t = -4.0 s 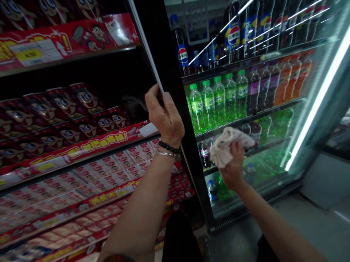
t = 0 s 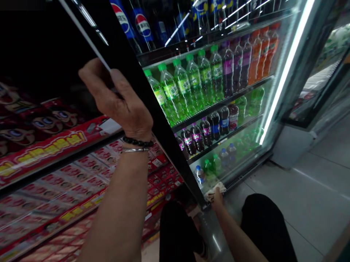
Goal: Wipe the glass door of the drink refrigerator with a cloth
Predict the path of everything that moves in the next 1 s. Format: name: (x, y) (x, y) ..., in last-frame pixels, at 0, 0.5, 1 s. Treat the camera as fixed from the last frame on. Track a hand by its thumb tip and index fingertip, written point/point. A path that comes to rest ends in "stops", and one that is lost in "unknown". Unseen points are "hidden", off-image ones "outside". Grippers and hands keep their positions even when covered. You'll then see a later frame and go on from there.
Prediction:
white polka-dot cloth: (216, 191) (227, 148) (201, 195)
right hand: (219, 178)/(214, 184) (220, 156)/(224, 151) (199, 202)/(196, 193)

